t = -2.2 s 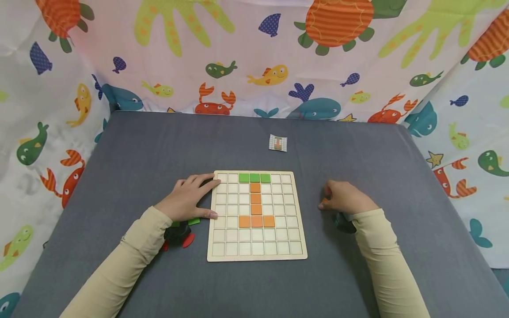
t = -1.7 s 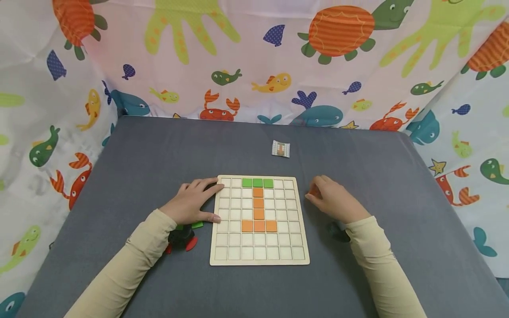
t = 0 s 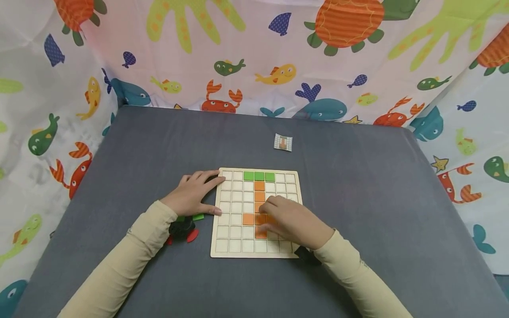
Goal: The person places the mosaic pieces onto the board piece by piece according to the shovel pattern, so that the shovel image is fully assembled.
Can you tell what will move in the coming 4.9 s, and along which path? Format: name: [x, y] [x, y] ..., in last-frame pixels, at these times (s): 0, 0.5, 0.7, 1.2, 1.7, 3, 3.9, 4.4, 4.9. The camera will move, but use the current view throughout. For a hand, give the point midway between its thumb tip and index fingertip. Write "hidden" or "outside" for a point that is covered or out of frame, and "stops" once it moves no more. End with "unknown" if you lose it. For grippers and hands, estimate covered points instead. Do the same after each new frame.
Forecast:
green square tile: hidden hidden hidden hidden [161, 216] [244, 232] [250, 233] stops
left hand: [227, 194] [227, 195] [227, 195] [210, 201] [173, 217] [248, 235] [243, 226] [194, 220] [193, 216]
right hand: [263, 220] [284, 182] [282, 188] stops

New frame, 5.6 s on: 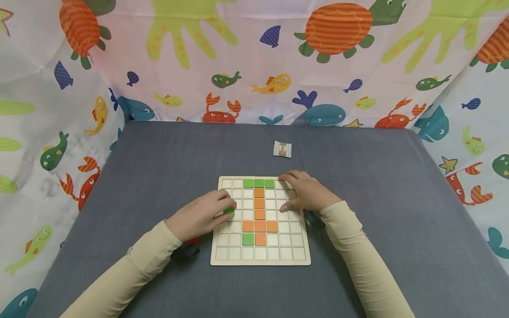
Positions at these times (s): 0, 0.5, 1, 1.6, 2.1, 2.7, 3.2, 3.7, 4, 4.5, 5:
green square tile: [229, 211] [263, 225] [271, 241] stops
green square tile: [198, 222] [198, 222] [198, 222] [198, 222] [198, 222] [198, 222] [198, 221] [198, 221] [209, 216] [241, 224] [258, 253]
left hand: [236, 215] [270, 228] [276, 244] [276, 247] [274, 241] [258, 226] [209, 224] [209, 223] [219, 217] [250, 226] [265, 256]

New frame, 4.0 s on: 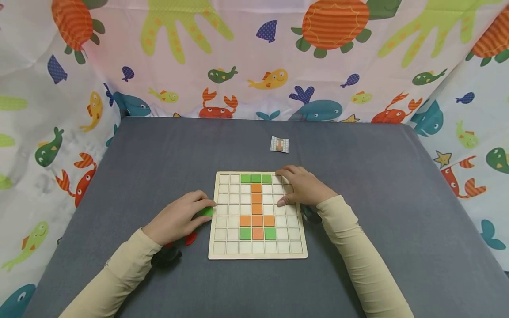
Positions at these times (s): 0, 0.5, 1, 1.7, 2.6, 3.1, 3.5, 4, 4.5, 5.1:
green square tile: [206, 212] [239, 219] [256, 248] stops
red quarter-circle tile: [167, 242] [167, 242] [167, 242] [167, 242] [167, 242] [167, 242] [167, 238] [186, 225] [223, 232] [244, 249]
left hand: [216, 213] [247, 221] [263, 250] [265, 252] [218, 223] [183, 239] [176, 239] [195, 227] [232, 235] [251, 252]

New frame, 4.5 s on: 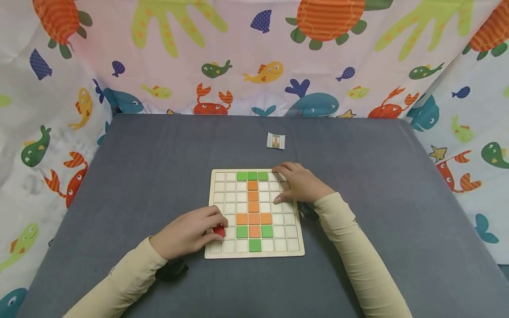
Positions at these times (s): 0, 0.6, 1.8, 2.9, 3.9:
red quarter-circle tile: [219, 231] [240, 248] [243, 244] [243, 244] hidden
red quarter-circle tile: [186, 237] [186, 237] hidden [202, 231] [268, 243]
left hand: [227, 234] [247, 251] [216, 240] [207, 235] [271, 247]

